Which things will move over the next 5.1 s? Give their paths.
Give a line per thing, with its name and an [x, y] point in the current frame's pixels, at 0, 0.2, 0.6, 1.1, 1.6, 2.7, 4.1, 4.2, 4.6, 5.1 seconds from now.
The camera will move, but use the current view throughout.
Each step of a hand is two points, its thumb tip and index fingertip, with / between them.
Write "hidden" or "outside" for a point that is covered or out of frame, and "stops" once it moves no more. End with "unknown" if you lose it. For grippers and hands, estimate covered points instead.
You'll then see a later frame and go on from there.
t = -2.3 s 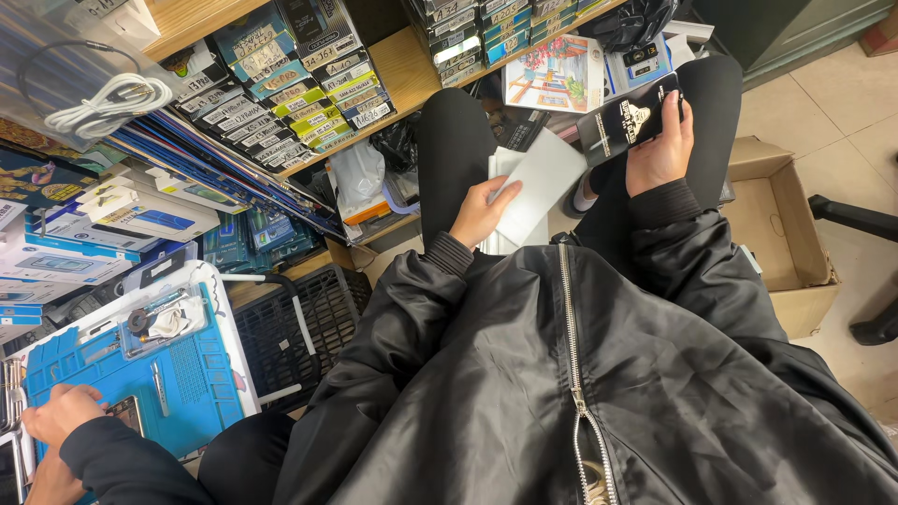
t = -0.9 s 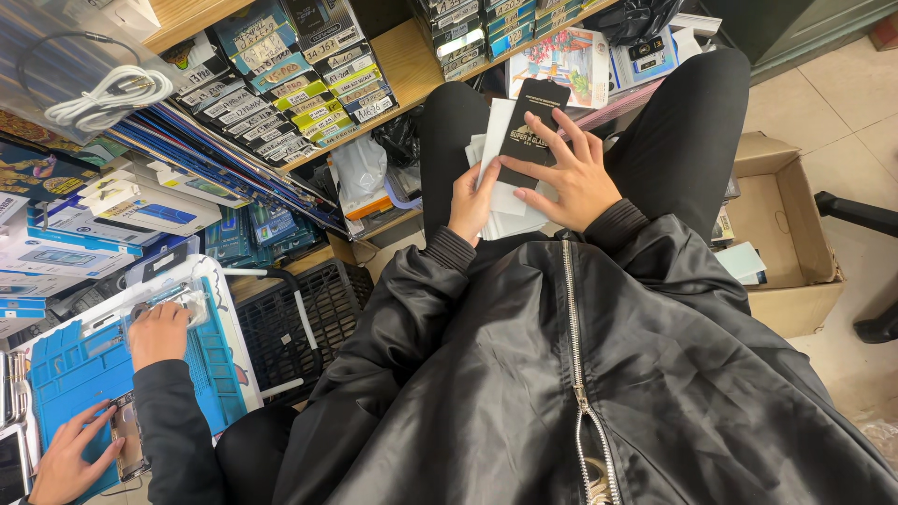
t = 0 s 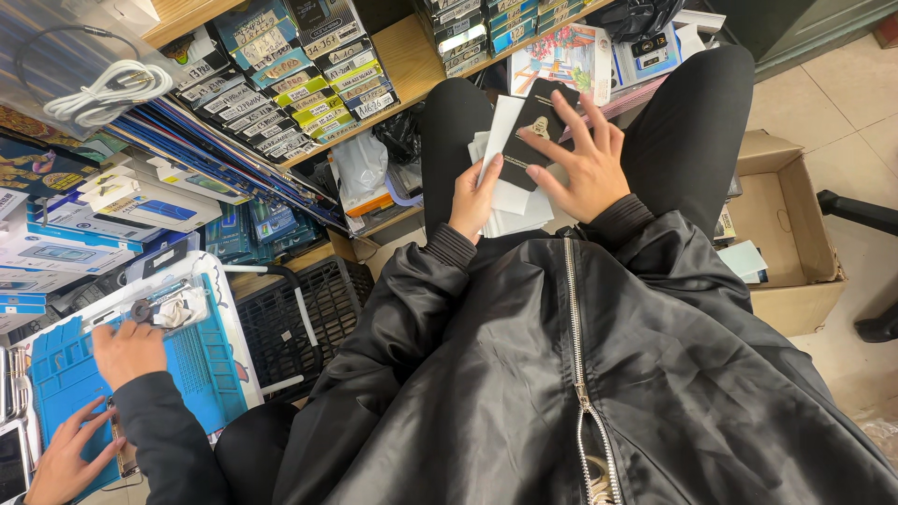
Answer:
white translucent protector sleeve: [502, 157] [494, 149] [505, 146] [490, 145] [487, 144] [504, 152] [499, 146] stops
right hand: [528, 166]/[522, 135] [522, 178]/[513, 150] [561, 131]/[563, 93] [526, 175]/[516, 149] [527, 183]/[522, 180] [524, 168]/[518, 137] [552, 139]/[544, 127] [560, 132]/[554, 116] [574, 125]/[579, 91] [525, 170]/[518, 146]

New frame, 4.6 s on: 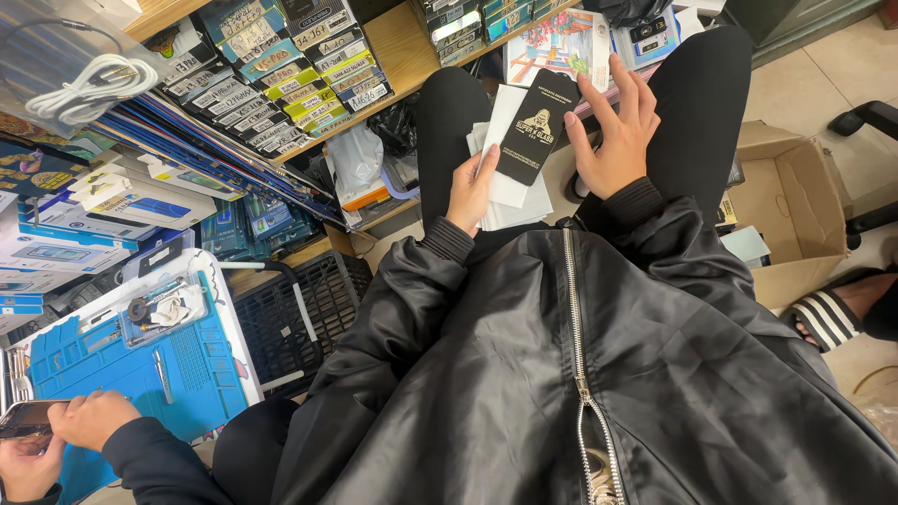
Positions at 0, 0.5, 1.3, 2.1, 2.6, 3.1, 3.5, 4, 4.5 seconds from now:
black screen protector with gold logo: [537, 126] [533, 125] [532, 124] [525, 115] [518, 110] [539, 120] [528, 155] [601, 81] [578, 92]
white translucent protector sleeve: [497, 136] [494, 138] [490, 137] [491, 131] [482, 128] [499, 139] [505, 197] [519, 193] [521, 195]
stack of sleeved screen protectors: [516, 213] [515, 213] [511, 212] [502, 209] [505, 205] [509, 213] [485, 139] [505, 134] [496, 135]
left hand: [495, 148]/[509, 155] [492, 147]/[508, 148] [491, 146]/[506, 142] [483, 142]/[501, 146] [480, 140]/[498, 152] [496, 150]/[510, 157] [501, 147]/[496, 176] [518, 163]/[522, 158] [519, 161]/[525, 164]
right hand: [571, 115]/[576, 80] [521, 162]/[514, 137] [515, 170]/[501, 148] [506, 159]/[495, 141] [528, 136]/[515, 129] [551, 121]/[560, 126] [538, 144]/[536, 154] [612, 90]/[612, 75] [585, 102]/[586, 91]

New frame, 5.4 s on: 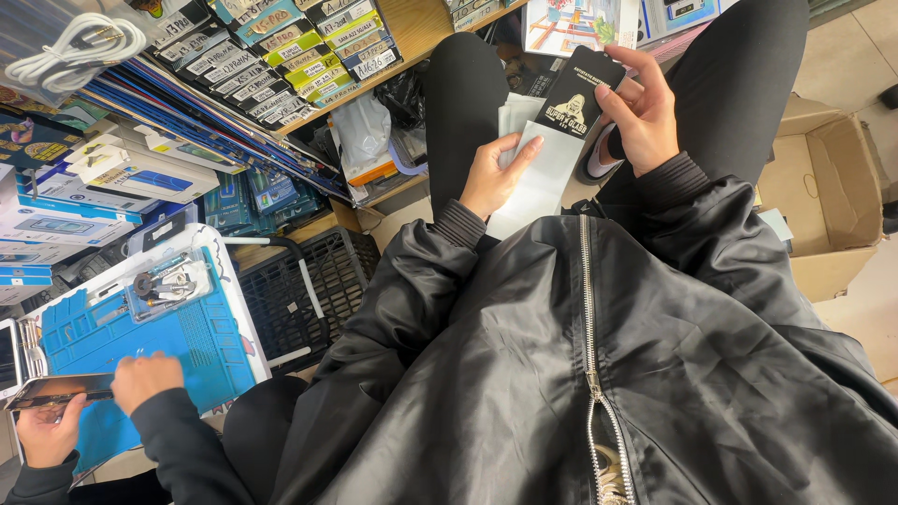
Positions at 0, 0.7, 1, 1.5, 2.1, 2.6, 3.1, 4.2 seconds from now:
black screen protector with gold logo: [568, 109] [548, 115] hidden hidden hidden hidden hidden hidden
white translucent protector sleeve: [535, 180] [531, 176] [532, 175] [544, 150] [554, 118] [801, 47] [759, 238] [779, 221]
stack of sleeved screen protectors: [515, 115] [508, 110] [515, 106] [507, 113] [514, 190] [532, 151] stops
left hand: [541, 140]/[516, 167] [532, 134]/[517, 162] [529, 132]/[516, 161] [532, 137]/[542, 137] [529, 128]/[535, 141] [513, 118]/[544, 133] [513, 117]/[545, 134] [533, 138]/[533, 105]
right hand: [599, 89]/[607, 54] [564, 123]/[553, 108] [556, 138]/[546, 122] [569, 118]/[567, 94] [558, 133]/[547, 117] [838, 25]/[849, 32] [758, 248]/[757, 249] [569, 86]/[566, 75]

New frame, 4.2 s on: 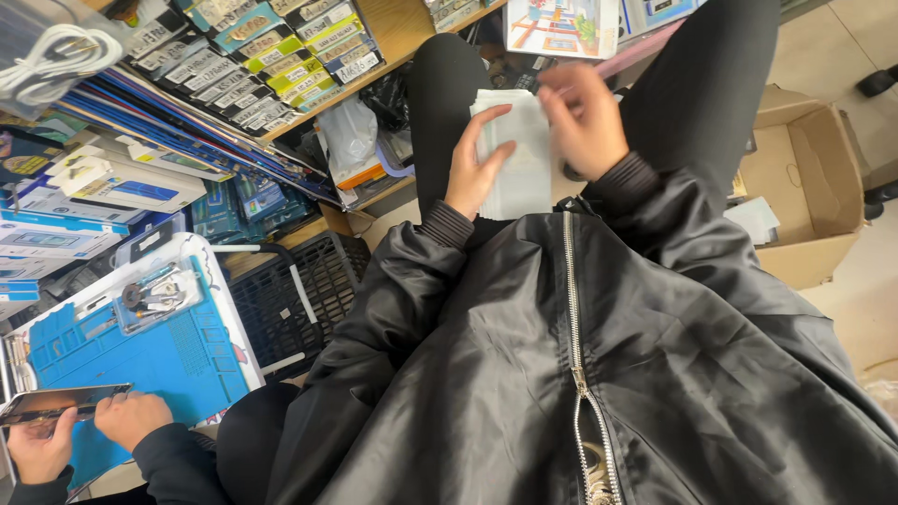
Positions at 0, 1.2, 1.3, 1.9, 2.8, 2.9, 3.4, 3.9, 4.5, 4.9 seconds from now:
stack of sleeved screen protectors: [511, 156] [494, 120] [494, 120] [498, 115] [514, 197] [519, 200] [526, 202] [520, 209] [518, 206] [514, 198]
black screen protector with gold logo: hidden hidden hidden hidden [580, 78] [573, 77] [592, 78] [583, 89] [548, 105] [526, 87]
white translucent protector sleeve: [514, 154] [526, 144] [527, 144] [528, 147] [534, 146] [532, 145] [535, 148] [517, 139] [506, 134] [488, 129]
left hand: [512, 142]/[510, 110] [519, 138]/[492, 163] [519, 137]/[494, 163] [524, 143]/[498, 160] [531, 149]/[515, 164] [527, 147]/[512, 163] [526, 148]/[514, 171] [511, 134]/[486, 163] [511, 135]/[486, 165] [490, 122]/[484, 154]
right hand: [544, 91]/[541, 80] [561, 87]/[550, 83] [558, 88]/[548, 87] [566, 85]/[563, 106] [602, 62]/[594, 75] [578, 78]/[589, 82] [628, 43]/[624, 43] [621, 49]/[630, 47] [558, 89]/[562, 49] [511, 145]/[498, 109]

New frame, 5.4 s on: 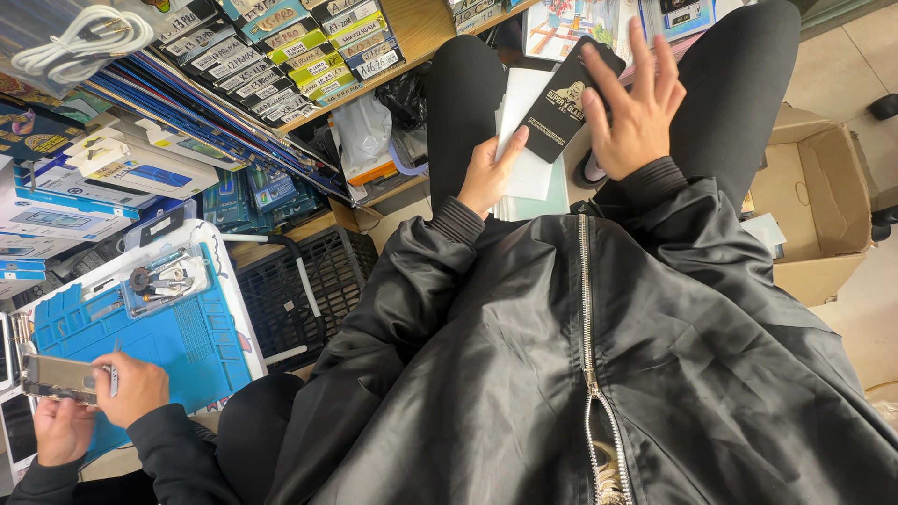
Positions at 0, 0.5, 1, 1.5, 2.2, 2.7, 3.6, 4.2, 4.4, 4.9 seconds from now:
stack of sleeved screen protectors: [536, 206] [530, 197] [537, 199] [537, 192] [535, 190] [533, 192] [534, 200] [533, 200] [535, 196] [530, 188]
black screen protector with gold logo: [570, 100] [546, 84] [558, 93] [551, 83] [545, 82] [548, 81] [560, 93] [559, 95] [554, 91] [541, 80]
white translucent protector sleeve: [522, 130] [503, 122] [515, 125] [508, 117] [503, 118] [502, 117] [514, 125] [516, 127] [509, 120] [495, 113]
left hand: [526, 131]/[498, 162] [506, 121]/[522, 133] [516, 126]/[519, 150] [509, 122]/[516, 144] [502, 121]/[515, 138] [506, 120]/[512, 147] [516, 129]/[519, 154] [517, 127]/[518, 154] [505, 122]/[521, 138] [492, 117]/[509, 136]
right hand: [587, 90]/[583, 52] [536, 148]/[518, 124] [600, 84]/[594, 46] [568, 111]/[558, 76] [546, 134]/[537, 98] [552, 132]/[536, 99] [540, 142]/[524, 110] [542, 135]/[531, 97] [538, 146]/[518, 119] [546, 141]/[519, 130]

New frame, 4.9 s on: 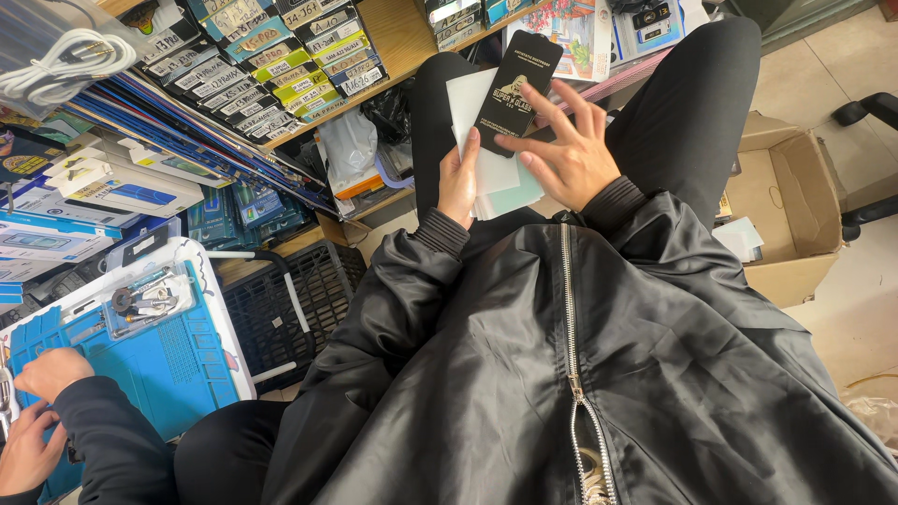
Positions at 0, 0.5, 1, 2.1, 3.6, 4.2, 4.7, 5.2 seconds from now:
stack of sleeved screen protectors: [512, 198] [518, 206] [519, 211] [533, 211] [494, 127] [488, 125] [492, 126] [513, 211]
black screen protector with gold logo: [518, 94] [538, 105] [598, 76] [580, 79] [550, 111] [525, 123] hidden hidden
white translucent protector sleeve: [476, 126] [492, 135] [506, 145] [513, 177] [513, 181] [510, 179] [518, 172] [529, 139]
left hand: [473, 130]/[490, 149] [489, 136]/[503, 148] [500, 141]/[510, 152] [510, 147]/[519, 158] [511, 146]/[487, 174] [507, 146]/[498, 173] [515, 148]/[525, 155] [516, 148]/[524, 149]
right hand: [524, 153]/[499, 143] [578, 94]/[602, 44] [624, 69]/[635, 102] [605, 79]/[593, 79] [579, 99]/[592, 59] [539, 145]/[532, 119] [540, 140]/[539, 125] [551, 128]/[557, 94]

